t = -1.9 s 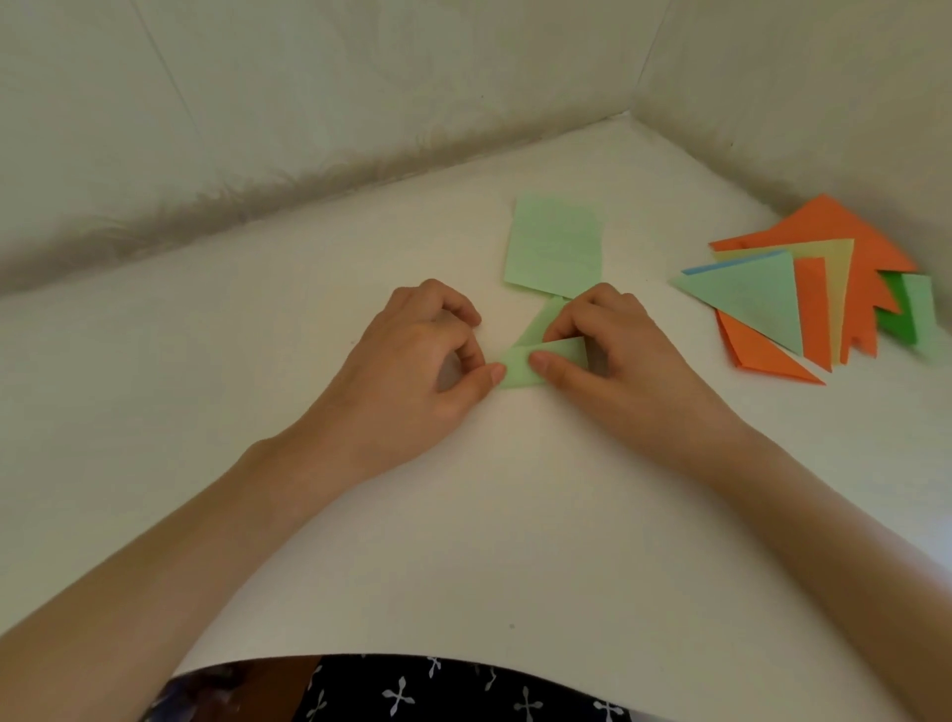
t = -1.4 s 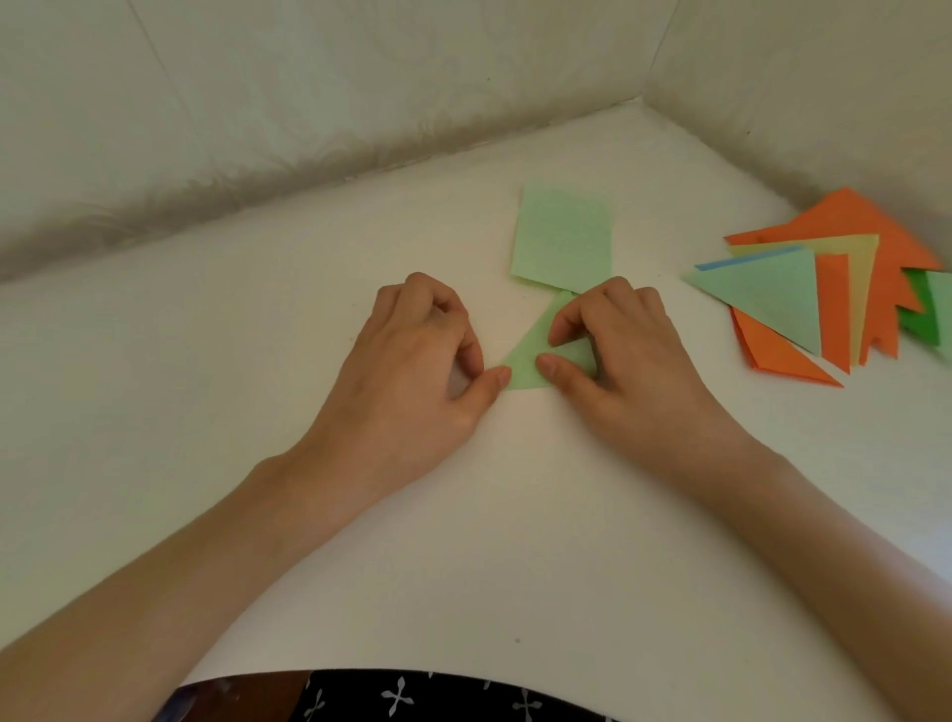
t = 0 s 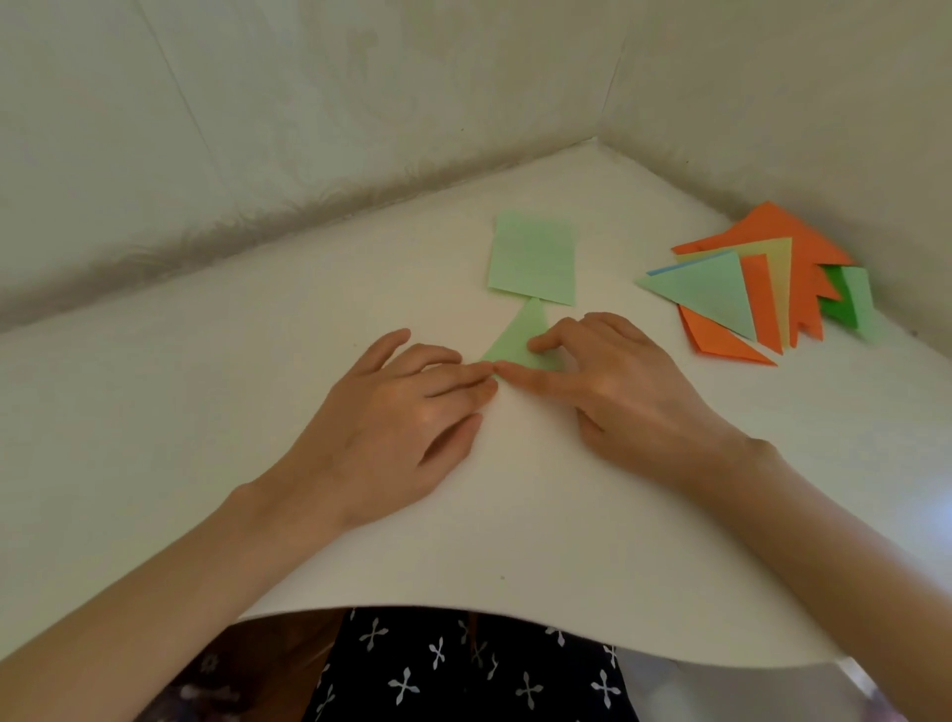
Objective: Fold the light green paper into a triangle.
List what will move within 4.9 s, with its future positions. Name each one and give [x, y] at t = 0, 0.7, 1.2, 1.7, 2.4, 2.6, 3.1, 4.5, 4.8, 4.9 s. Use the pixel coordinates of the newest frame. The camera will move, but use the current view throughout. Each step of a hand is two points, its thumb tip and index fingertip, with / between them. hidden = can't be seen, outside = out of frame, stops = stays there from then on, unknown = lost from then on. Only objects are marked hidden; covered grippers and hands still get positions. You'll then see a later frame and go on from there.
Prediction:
light green paper: [522, 341] [521, 343] [519, 362] [515, 301] [507, 301] [498, 278] [527, 297] [509, 266] [512, 264] [514, 292]
left hand: [472, 411]/[485, 385] [478, 418]/[493, 376] [425, 347]/[441, 343] [472, 321]/[481, 295] [478, 322]/[484, 296] [458, 303]/[478, 283] [487, 332]/[498, 287] [485, 314]/[471, 289] [479, 306]/[465, 283] [473, 281]/[485, 284]
right hand: [592, 377]/[507, 349] [590, 368]/[530, 359] [502, 369]/[493, 339] [513, 329]/[510, 336] [512, 327]/[508, 333] [511, 327]/[510, 326] [503, 324]/[498, 319] [528, 302]/[530, 315] [548, 292]/[544, 315] [549, 292]/[545, 313]

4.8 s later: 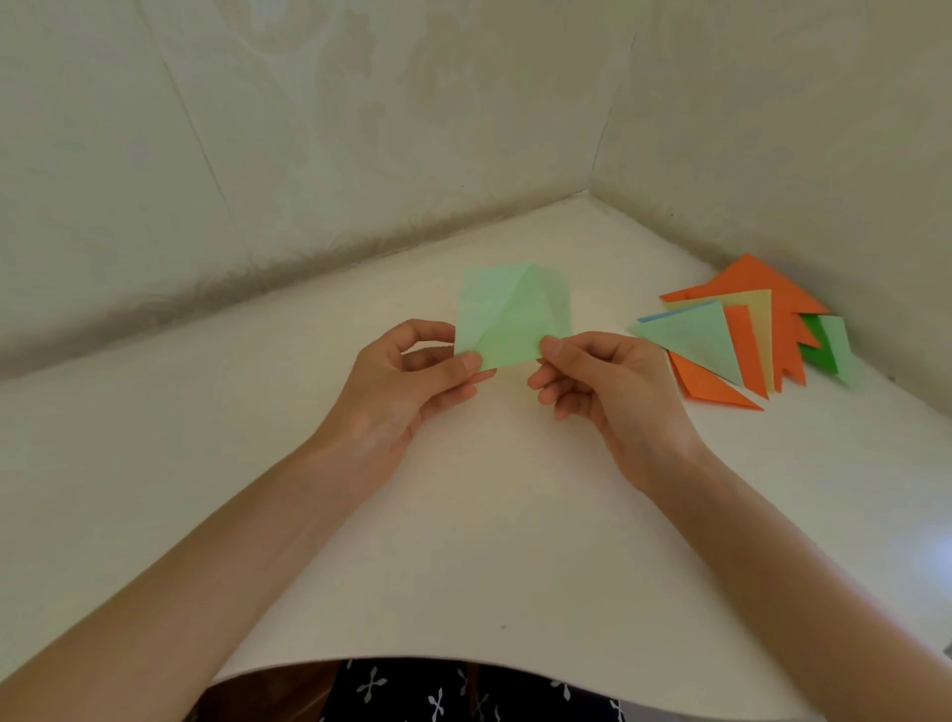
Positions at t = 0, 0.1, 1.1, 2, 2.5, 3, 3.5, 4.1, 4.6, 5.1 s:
light green paper: [509, 316] [511, 342] [499, 391] [491, 390] [490, 390] [487, 391] [496, 396] [529, 380] [689, 334] [691, 333]
left hand: [478, 354]/[465, 332] [473, 333]/[484, 334] [452, 384]/[450, 391] [400, 420]/[428, 407] [404, 420]/[423, 414] [410, 424]/[436, 407] [466, 381]/[442, 379] [499, 365]/[488, 363] [492, 355]/[494, 356] [433, 357]/[435, 355]
right hand: [543, 342]/[539, 362] [544, 342]/[541, 361] [548, 390]/[519, 343] [569, 409]/[518, 395] [456, 412]/[457, 373] [503, 377]/[499, 355] [498, 376]/[497, 357] [564, 358]/[569, 367] [725, 379]/[697, 374] [521, 354]/[529, 298]

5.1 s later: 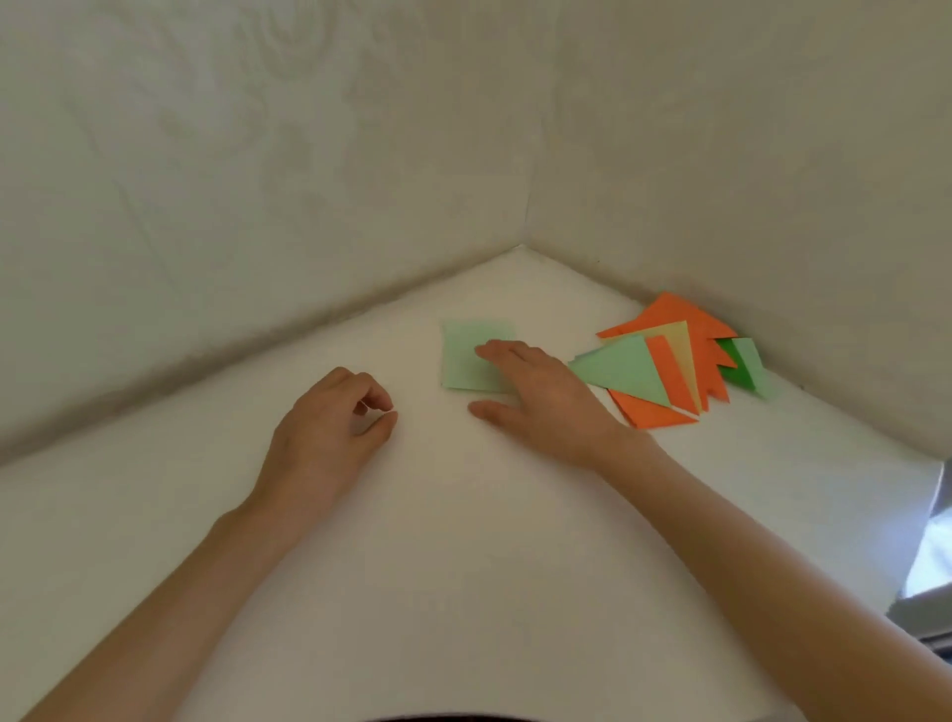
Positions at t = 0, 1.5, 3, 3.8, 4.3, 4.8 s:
light green paper: [479, 356] [461, 431] [445, 395] [449, 404] [453, 410] [453, 413]
left hand: [389, 415]/[390, 413] [463, 419]/[435, 429] [461, 392]/[448, 391] [455, 386]/[429, 349] [455, 388]/[432, 369] [456, 387]/[435, 373]
right hand: [472, 402]/[476, 349] [478, 421]/[510, 435] [504, 385]/[502, 394] [491, 392]/[483, 402] [489, 390]/[489, 404] [489, 386]/[492, 406]

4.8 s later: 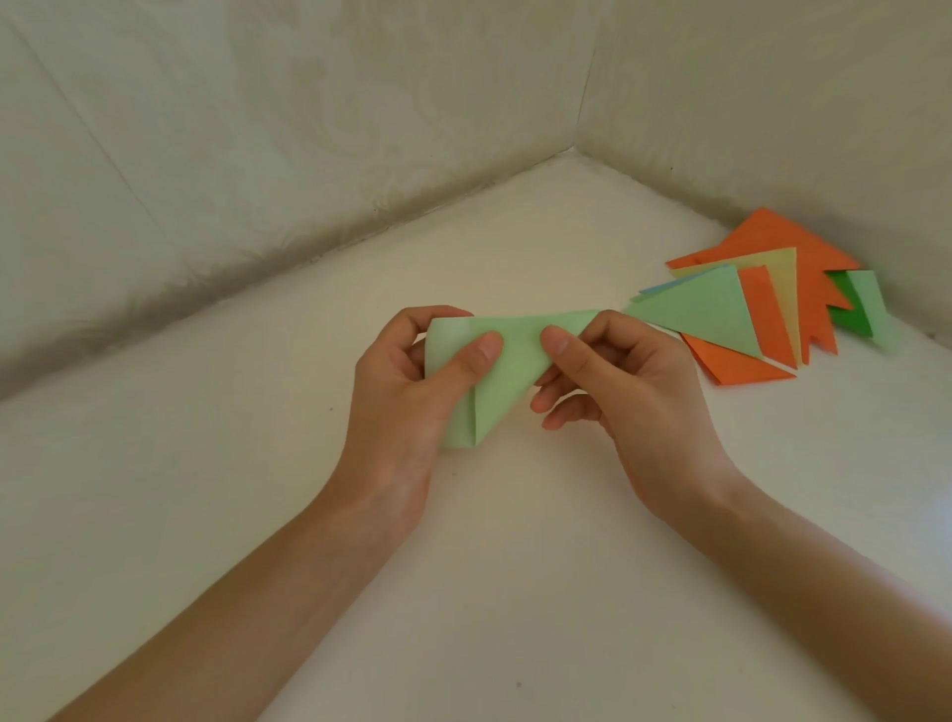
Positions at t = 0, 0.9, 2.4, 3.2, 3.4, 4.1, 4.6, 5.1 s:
light green paper: [495, 363] [498, 349] [452, 416] [445, 409] [446, 408] [442, 410] [443, 409] [439, 400]
left hand: [504, 334]/[476, 315] [501, 332]/[479, 308] [486, 355]/[481, 369] [468, 364]/[472, 349] [443, 383]/[497, 364] [431, 399]/[486, 374] [400, 410]/[487, 370] [367, 437]/[448, 416]
right hand: [545, 333]/[548, 358] [577, 318]/[575, 336] [559, 338]/[543, 339] [571, 372]/[504, 358] [577, 366]/[495, 356] [576, 372]/[503, 356] [574, 379]/[506, 355] [570, 379]/[506, 355]

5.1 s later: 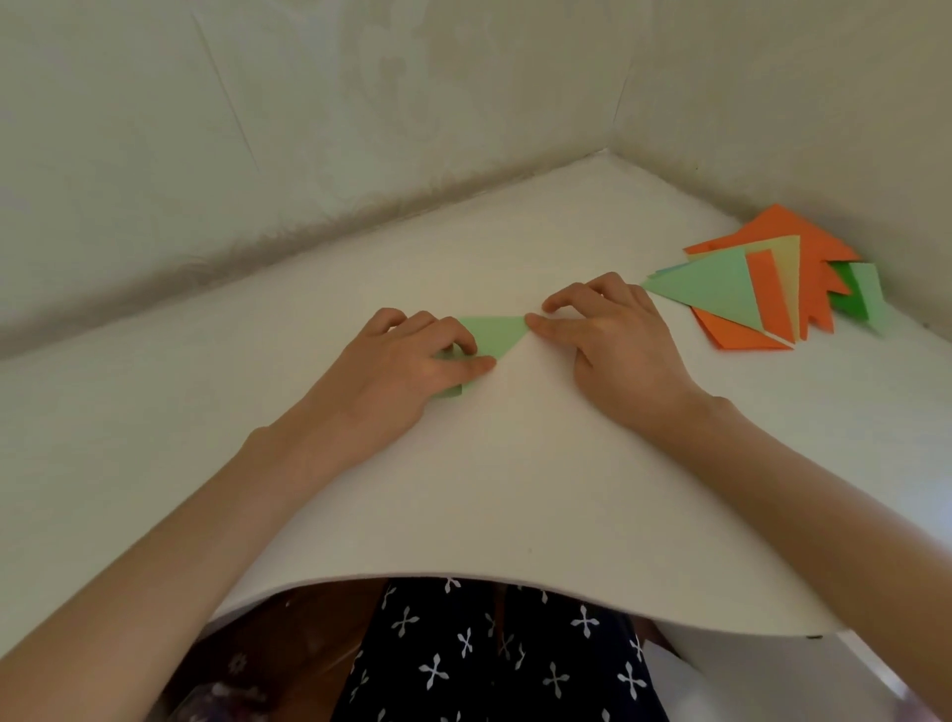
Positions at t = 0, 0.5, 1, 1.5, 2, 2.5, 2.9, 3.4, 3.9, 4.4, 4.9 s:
light green paper: [474, 344] [471, 344] [479, 337] [471, 342] [509, 341] [513, 350] [505, 303] [508, 351] [516, 356] stops
left hand: [416, 361]/[481, 358] [422, 374]/[461, 388] [458, 366]/[512, 339] [428, 381]/[441, 393] [485, 320]/[457, 321] [495, 324]/[493, 296] [493, 305]/[468, 262] [504, 328]/[498, 313] [508, 333]/[497, 336] stops
right hand: [588, 336]/[534, 315] [586, 336]/[536, 315] [584, 332]/[533, 319] [579, 338]/[550, 336] [561, 307]/[530, 310] [531, 321]/[528, 305] [538, 293]/[540, 270] [527, 310]/[526, 314] [533, 312]/[534, 315] [526, 319]/[522, 320] [534, 315]/[525, 319]

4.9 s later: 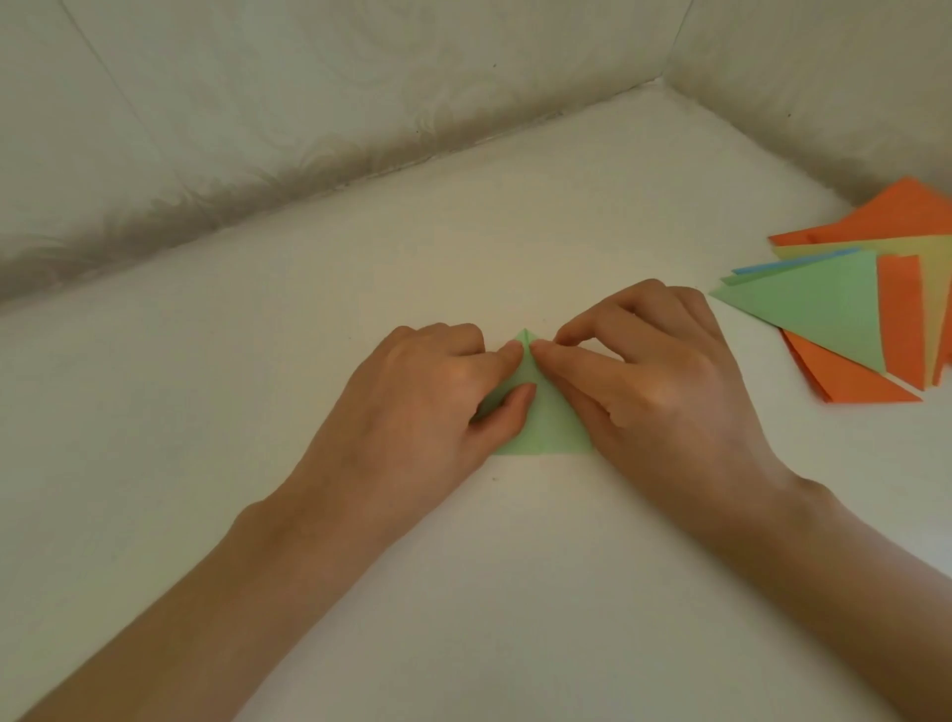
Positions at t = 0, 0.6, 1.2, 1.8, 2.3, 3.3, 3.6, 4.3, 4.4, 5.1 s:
light green paper: [541, 409] [540, 410] [538, 404] [543, 407] [521, 419] [506, 384] [497, 371] [502, 370] [507, 370] [499, 385]
left hand: [530, 377]/[516, 365] [532, 377]/[513, 372] [536, 381]/[515, 367] [524, 379]/[503, 372] [581, 505]/[520, 411] [485, 408]/[503, 390] [490, 409]/[531, 360] [498, 408]/[532, 365] [503, 413]/[540, 363] [543, 400]/[526, 319]
right hand: [568, 339]/[554, 344] [560, 340]/[553, 347] [570, 383]/[567, 333] [573, 385]/[567, 352] [560, 415]/[556, 383] [576, 361]/[543, 332] [640, 358]/[557, 367] [643, 350]/[556, 358] [635, 348]/[555, 359] [620, 363]/[557, 350]

